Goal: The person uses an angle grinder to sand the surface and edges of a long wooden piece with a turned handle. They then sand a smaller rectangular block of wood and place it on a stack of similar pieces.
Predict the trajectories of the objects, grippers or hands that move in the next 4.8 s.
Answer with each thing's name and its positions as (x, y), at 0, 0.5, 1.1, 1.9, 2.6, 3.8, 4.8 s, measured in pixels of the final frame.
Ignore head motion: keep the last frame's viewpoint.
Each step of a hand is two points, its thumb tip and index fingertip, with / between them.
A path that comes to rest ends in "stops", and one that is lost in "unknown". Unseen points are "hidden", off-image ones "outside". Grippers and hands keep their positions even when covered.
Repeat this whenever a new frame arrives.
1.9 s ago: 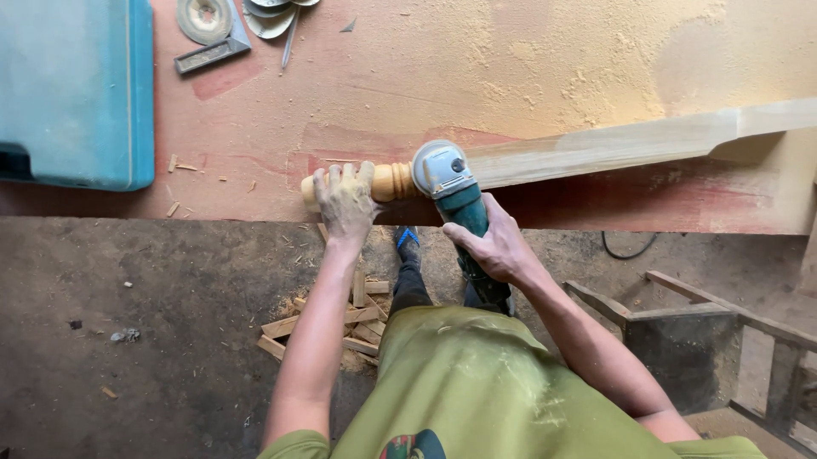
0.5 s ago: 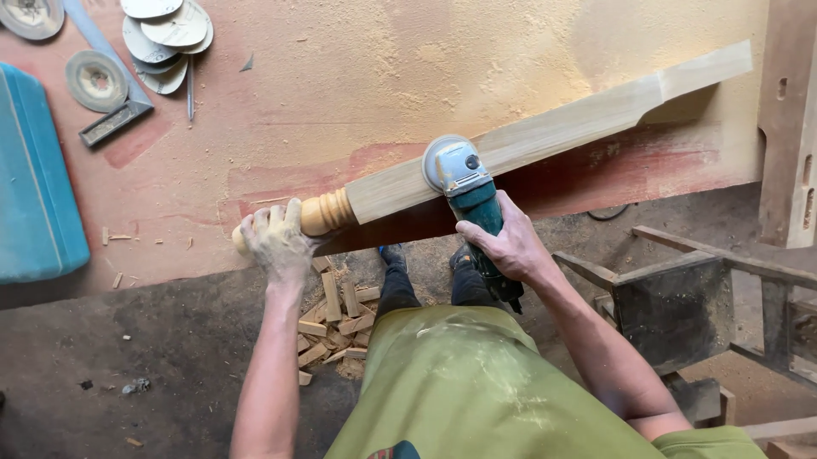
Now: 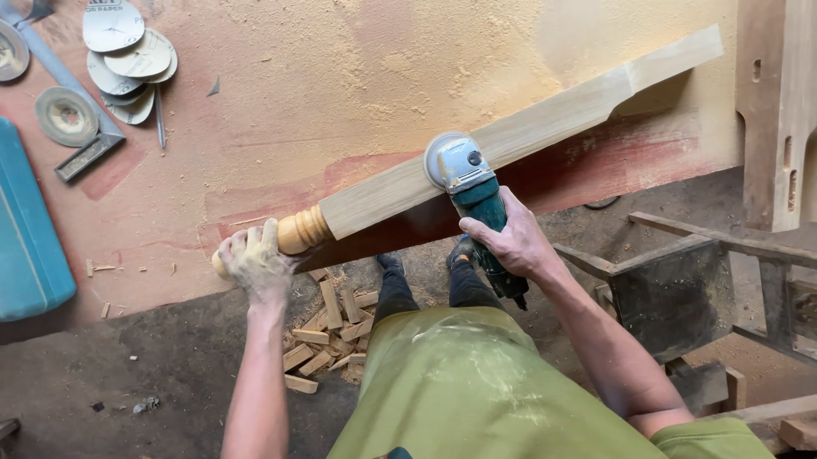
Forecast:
teal angle grinder: (479, 205) (508, 193) (541, 181) (411, 259) (420, 257) (513, 227) (570, 201)
left hand: (291, 248)/(274, 226) (294, 245)/(277, 224) (298, 250)/(276, 226) (304, 255)/(278, 227) (296, 249)/(277, 227) (302, 252)/(279, 226) (351, 253)/(313, 194)
right hand: (461, 221)/(479, 206) (490, 206)/(508, 196) (521, 193)/(541, 187) (398, 284)/(416, 257) (406, 282)/(422, 248) (497, 241)/(513, 222) (542, 212)/(558, 207)

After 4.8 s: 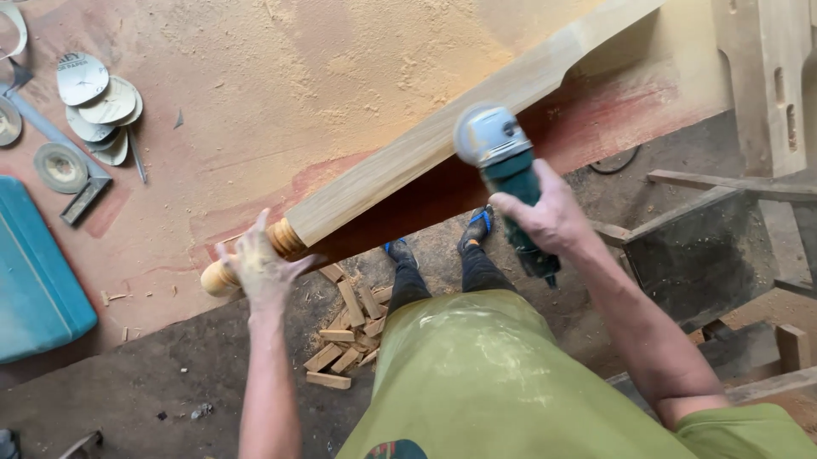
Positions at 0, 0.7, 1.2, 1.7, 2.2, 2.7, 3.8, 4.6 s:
teal angle grinder: (512, 180) (452, 189) (497, 168) (536, 148) (569, 129) (648, 106) (492, 217) (445, 225)
long wooden piece with turned end: (447, 133) (450, 133) (449, 134) (450, 133) (451, 133) (446, 136) (475, 133) (477, 127)
left hand: (318, 259)/(267, 208) (341, 235)/(309, 195) (342, 237)/(310, 196) (339, 238)/(310, 195) (339, 237)/(310, 194) (355, 229)/(341, 178) (404, 214)/(349, 154) (371, 222)/(311, 196)
right hand: (483, 196)/(504, 188) (438, 212)/(453, 186) (480, 185)/(494, 162) (518, 165)/(531, 145) (554, 145)/(565, 127) (610, 125)/(623, 109) (465, 233)/(486, 221) (422, 243)/(445, 230)

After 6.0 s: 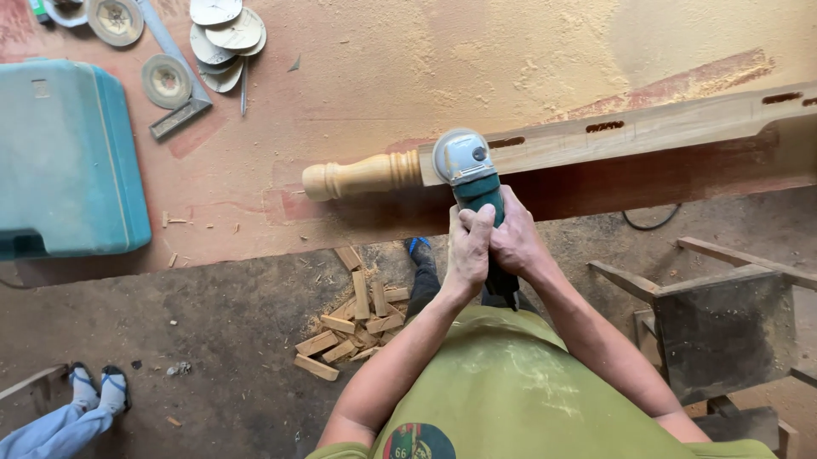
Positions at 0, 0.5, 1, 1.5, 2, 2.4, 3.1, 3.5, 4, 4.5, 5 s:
teal angle grinder: (479, 203) (468, 214) (516, 214) (547, 213) (528, 212) (578, 206) (631, 199) (659, 196) (575, 206) (537, 215) (638, 197)
left hand: (490, 204)/(482, 209) (480, 219)/(475, 225) (531, 223)/(520, 225) (561, 221)/(544, 221) (540, 219)/(529, 220) (591, 215)/(573, 217) (644, 208)/(620, 210) (672, 205)/(645, 209) (586, 214)/(571, 217) (549, 222)/(540, 225) (648, 206)/(625, 208)
right hand: (464, 215)/(477, 200) (460, 230)/(468, 210) (509, 228)/(514, 207) (536, 227)/(546, 211) (522, 229)/(527, 207) (574, 219)/(576, 200) (628, 210)/(630, 193) (655, 207)/(658, 193) (568, 220)/(573, 202) (536, 232)/(543, 215) (639, 211)/(639, 194)

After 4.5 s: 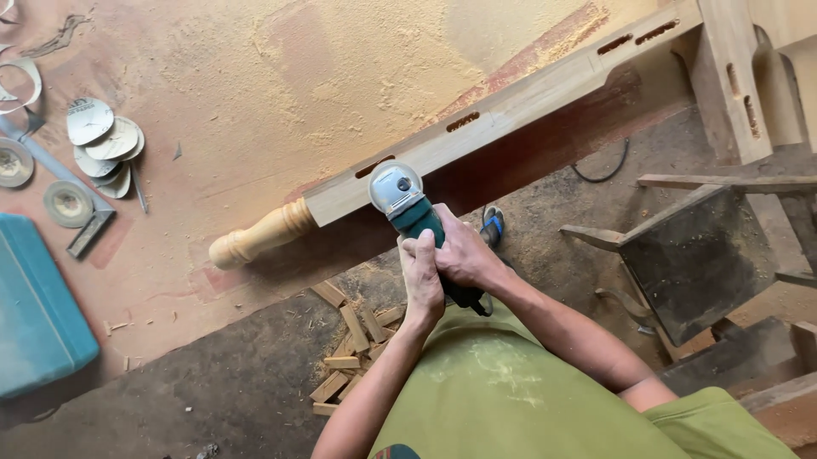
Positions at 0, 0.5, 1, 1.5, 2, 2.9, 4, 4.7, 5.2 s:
teal angle grinder: (416, 226) (501, 182) (567, 146) (618, 119) (651, 105) (548, 142) (692, 107) (570, 161) (613, 139)
long wooden piece with turned end: (462, 135) (462, 135) (462, 135) (462, 135) (462, 135) (462, 135) (459, 138) (411, 180) (417, 177)
left hand: (430, 229)/(429, 232) (511, 187)/(501, 193) (578, 151)/(562, 163) (635, 125)/(611, 136) (664, 115)/(636, 128) (560, 149)/(553, 158) (486, 146)/(473, 100) (421, 177)/(416, 144) (421, 178)/(419, 146)
right hand: (412, 245)/(423, 224) (497, 197)/(500, 178) (570, 157)/(566, 140) (621, 128)/(616, 115) (649, 112)/(647, 102) (552, 155)/(552, 141) (660, 129)/(674, 109) (558, 181)/(563, 156) (596, 159)/(605, 140)

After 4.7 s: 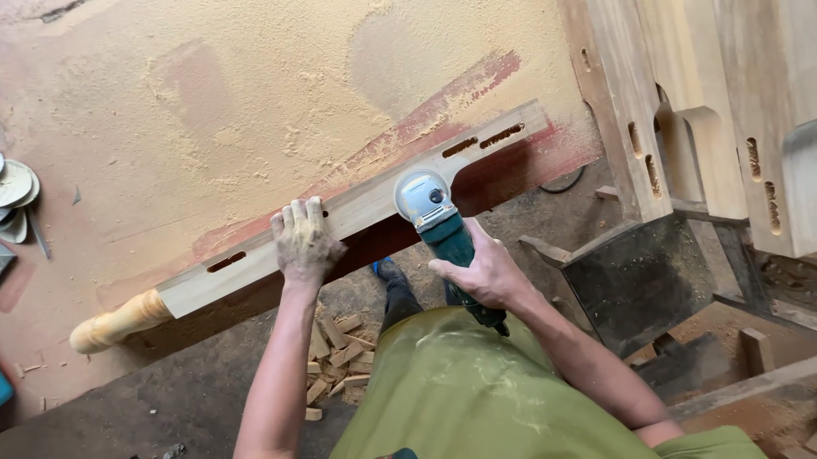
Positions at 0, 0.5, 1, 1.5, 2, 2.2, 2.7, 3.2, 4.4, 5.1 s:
teal angle grinder: (447, 238) (491, 216) (540, 200) (584, 184) (548, 200) (524, 210) (472, 230) (432, 225) (520, 184) (571, 165)
long wooden piece with turned end: (325, 226) (332, 221) (333, 219) (333, 219) (343, 215) (345, 213) (341, 216) (331, 221) (341, 216) (342, 214)
right hand: (430, 263)/(445, 229) (470, 239)/(488, 213) (519, 218)/(536, 199) (556, 198)/(575, 183) (528, 217)/(545, 196) (505, 230)/(521, 207) (457, 258)/(472, 230) (417, 250)/(432, 221) (504, 200)/(519, 181) (547, 175)/(563, 162)

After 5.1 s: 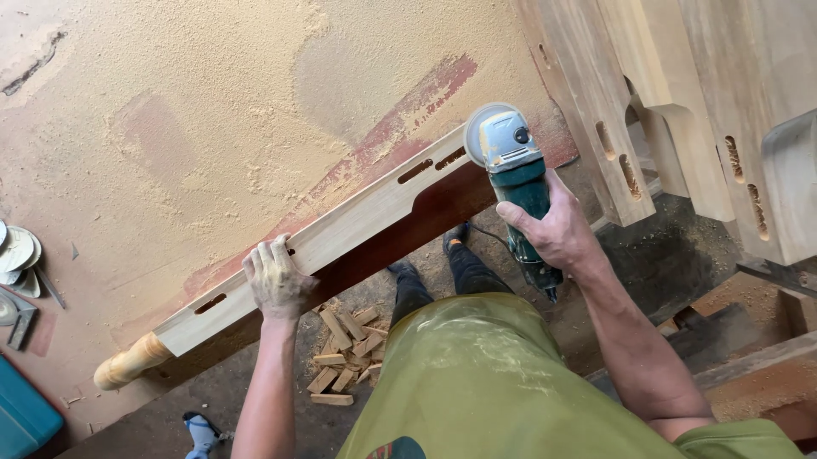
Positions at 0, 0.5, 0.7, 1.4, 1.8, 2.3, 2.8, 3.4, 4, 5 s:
teal angle grinder: (520, 187) (551, 179) (533, 185) (450, 242) (379, 276) (356, 278) (369, 271) (335, 288) (296, 310) (241, 344)
long wooden piece with turned end: (310, 245) (314, 246) (315, 245) (318, 243) (336, 228) (329, 233) stops
left hand: (295, 264)/(284, 238) (299, 263)/(286, 239) (300, 263)/(285, 239) (230, 319)/(203, 285) (311, 290)/(237, 254) (370, 298)/(366, 271) (382, 279)/(385, 272) (341, 301)/(349, 294) (299, 323)/(311, 315) (240, 358)/(259, 349)
right hand: (493, 203)/(514, 182) (513, 196)/(537, 173) (504, 202)/(526, 179) (423, 265)/(445, 241) (358, 296)/(381, 275) (341, 300)/(361, 286) (355, 291)/(366, 282) (328, 307)/(343, 290) (294, 328)/(308, 309) (235, 365)/(256, 341)

